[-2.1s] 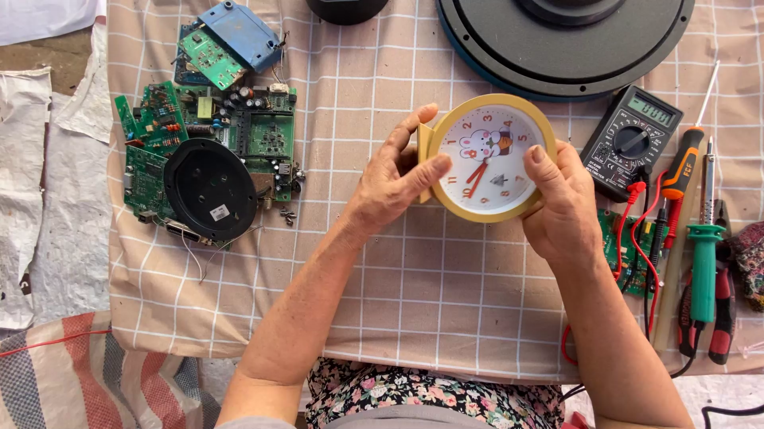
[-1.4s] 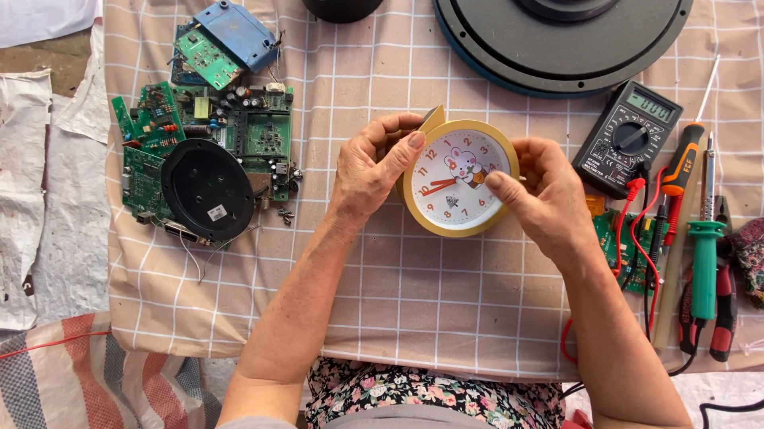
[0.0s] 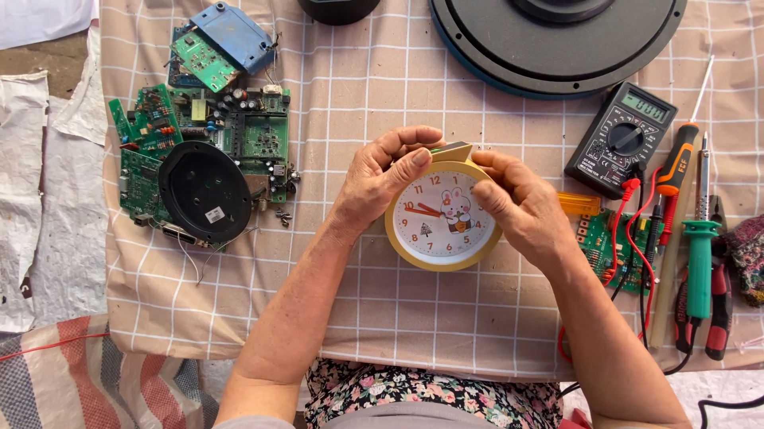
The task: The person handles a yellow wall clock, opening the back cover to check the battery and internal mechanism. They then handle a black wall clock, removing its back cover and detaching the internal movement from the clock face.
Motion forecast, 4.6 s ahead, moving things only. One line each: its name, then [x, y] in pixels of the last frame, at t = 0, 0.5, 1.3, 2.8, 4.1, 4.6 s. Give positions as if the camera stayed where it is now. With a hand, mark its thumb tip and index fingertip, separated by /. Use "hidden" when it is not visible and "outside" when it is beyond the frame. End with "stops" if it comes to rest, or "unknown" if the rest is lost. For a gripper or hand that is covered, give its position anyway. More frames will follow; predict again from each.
yellow round clock: [444, 212] [463, 192] [463, 192] [461, 193] [458, 193] [461, 175]
left hand: [426, 155]/[434, 136] [444, 171]/[430, 119] [437, 151]/[433, 119] [429, 143]/[435, 124] [433, 152]/[430, 120] [436, 179]/[432, 110]
right hand: [478, 190]/[476, 152] [502, 164]/[507, 139] [502, 159]/[503, 141] [490, 164]/[495, 143] [488, 182]/[506, 142] [448, 213]/[479, 185]

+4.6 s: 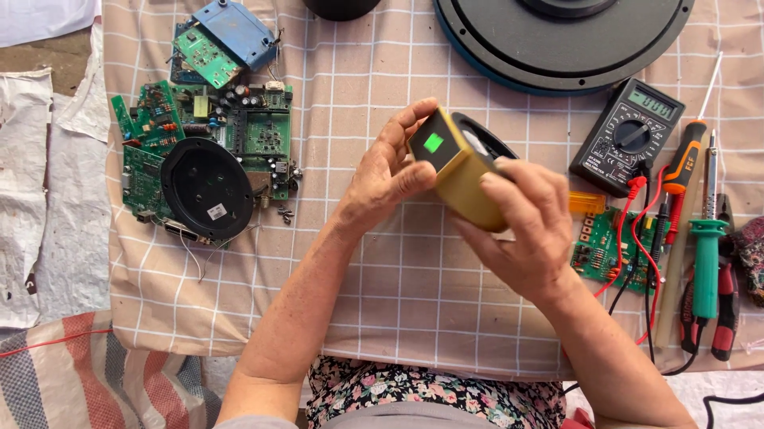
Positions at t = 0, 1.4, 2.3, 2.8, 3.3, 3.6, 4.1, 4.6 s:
yellow round clock: [466, 169] [468, 199] stops
black clock back cover with barcode sticker: [483, 138] [473, 199] [473, 197] [474, 196] [472, 197] stops
left hand: [439, 173]/[436, 100] [439, 148]/[440, 127] [436, 147]/[444, 136] [436, 142]/[449, 138] [434, 141]/[448, 142] [439, 145]/[452, 144] stops
right hand: [451, 208]/[484, 181] [473, 197]/[477, 174] [430, 241]/[426, 215] [431, 237]/[435, 223] [432, 236]/[437, 227] [505, 171]/[529, 144] [506, 166]/[511, 165] [506, 164]/[512, 170]

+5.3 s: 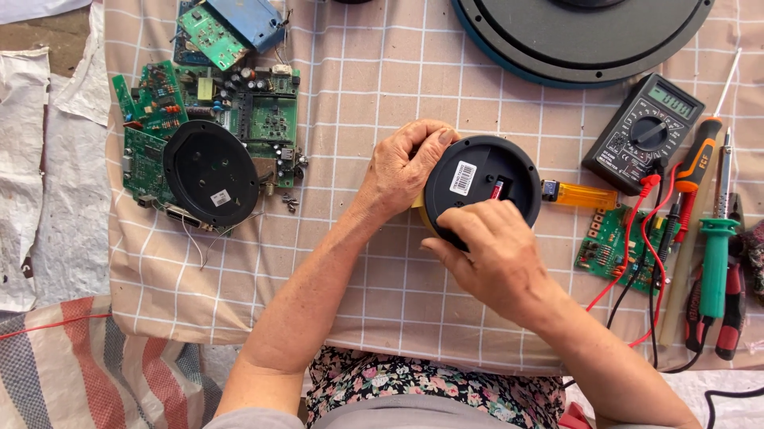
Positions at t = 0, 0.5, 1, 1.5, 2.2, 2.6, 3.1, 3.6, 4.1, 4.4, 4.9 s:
yellow round clock: [479, 193] [480, 195] [481, 198] [484, 199] [482, 222] [482, 243] [513, 226] [516, 219] [501, 202] [505, 198] [498, 201]
black clock back cover with barcode sticker: [482, 193] [484, 195] [485, 198] [488, 200] [485, 223] [483, 244] [515, 228] [517, 221] [503, 202] [506, 198] [500, 201]
left hand: [447, 136]/[455, 142] [448, 136]/[458, 139] [449, 139]/[459, 138] [451, 139]/[464, 141] [453, 166]/[465, 164] [440, 195]/[447, 187] [463, 247]/[458, 220] [482, 201]/[480, 182] [480, 155]/[471, 157] [482, 155]/[474, 157] [472, 168]/[462, 165]
right hand: [430, 233]/[441, 218] [436, 229]/[457, 237] [437, 233]/[465, 244] [438, 228]/[462, 245] [431, 256]/[447, 263] [543, 258]/[555, 258] [552, 239]/[570, 226] [559, 248]/[568, 238] [573, 246]/[566, 232] [584, 246]/[574, 229] [594, 246]/[578, 228]

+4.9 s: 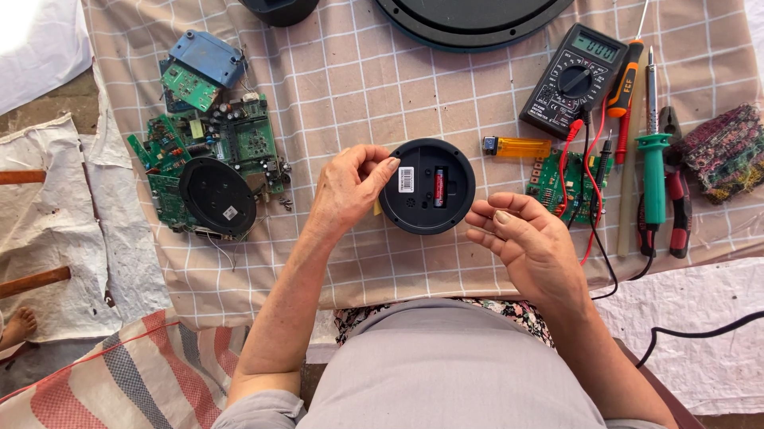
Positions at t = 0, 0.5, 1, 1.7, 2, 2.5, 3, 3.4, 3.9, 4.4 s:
yellow round clock: [425, 186] [422, 201] [429, 219] [426, 261] [424, 265] [419, 265] [425, 266] stops
black clock back cover with barcode sticker: [426, 186] [424, 202] [430, 223] [427, 269] [424, 272] [423, 271] [428, 274] [429, 273] [430, 275] [576, 132]
left hand: [394, 165]/[390, 161] [382, 187]/[383, 183] [380, 216]/[385, 211] [393, 240]/[395, 234] [397, 245]/[397, 240] [386, 233]/[396, 227] [393, 243]/[399, 226] stops
right hand: [500, 214]/[494, 197] [498, 216]/[491, 202] [486, 216]/[485, 205] [467, 236]/[469, 224] [441, 251]/[445, 232] [436, 243]/[431, 229] [443, 246]/[439, 231] [441, 246]/[441, 233] [440, 245]/[441, 234] [612, 155]/[623, 154]

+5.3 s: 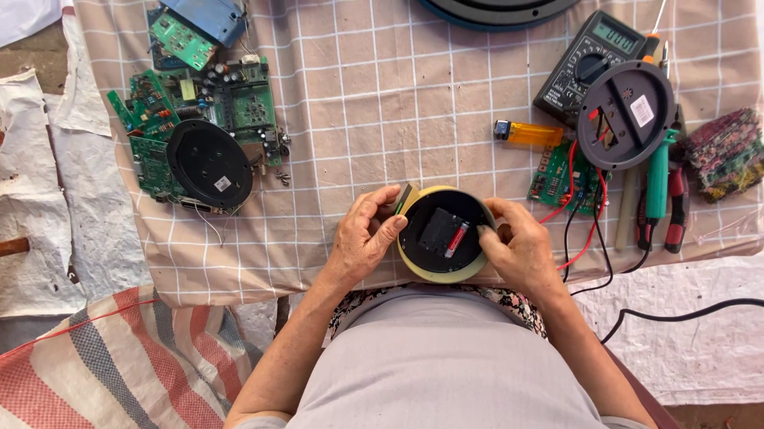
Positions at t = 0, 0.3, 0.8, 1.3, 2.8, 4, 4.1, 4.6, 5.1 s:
yellow round clock: [443, 234] [459, 207] [448, 219] [445, 216] [498, 212] [499, 223] [494, 223] [497, 227] [491, 216]
left hand: [405, 220]/[398, 189] [379, 208]/[380, 176] [417, 220]/[401, 177] [417, 211]/[400, 178] [489, 273]/[470, 172] [439, 173]/[443, 123] [441, 172]/[449, 129] [448, 167]/[465, 153] [432, 162]/[451, 151]
right hand: [480, 231]/[479, 204] [503, 210]/[507, 180] [486, 211]/[488, 182] [427, 239]/[430, 196] [523, 229]/[514, 204] [528, 225]/[514, 207] [528, 225]/[514, 207] [525, 230]/[511, 213] [527, 231]/[512, 213]

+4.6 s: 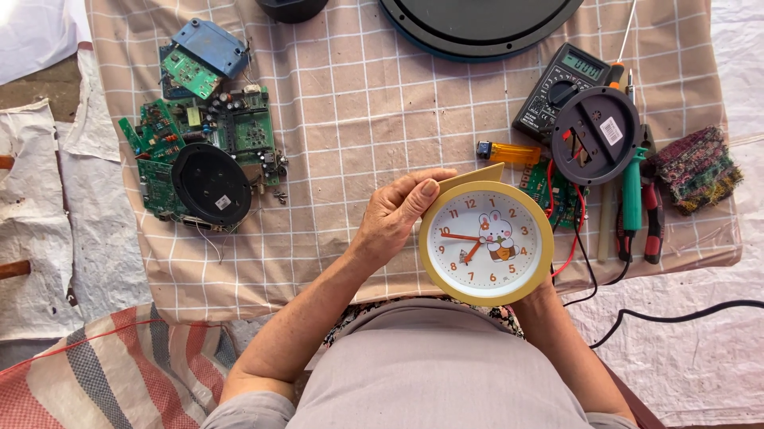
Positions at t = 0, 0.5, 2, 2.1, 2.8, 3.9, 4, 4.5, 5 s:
yellow round clock: [486, 242] [480, 232] [459, 223] [459, 223] [448, 215] [443, 212] [442, 213] [442, 230] [432, 235]
left hand: [433, 184]/[449, 172] [420, 181]/[437, 171] [398, 171]/[418, 166] [397, 172]/[418, 166] [384, 173]/[403, 166] [373, 168]/[394, 161] [372, 168]/[392, 161] [386, 171]/[407, 168] [385, 184]/[404, 183]
right hand: [516, 248]/[502, 232] [518, 248]/[503, 232] [502, 244]/[480, 220] [503, 243]/[480, 222] [506, 241]/[478, 200] [537, 213]/[471, 198] [541, 207]/[474, 196] [512, 212]/[482, 211] [495, 216]/[454, 214]

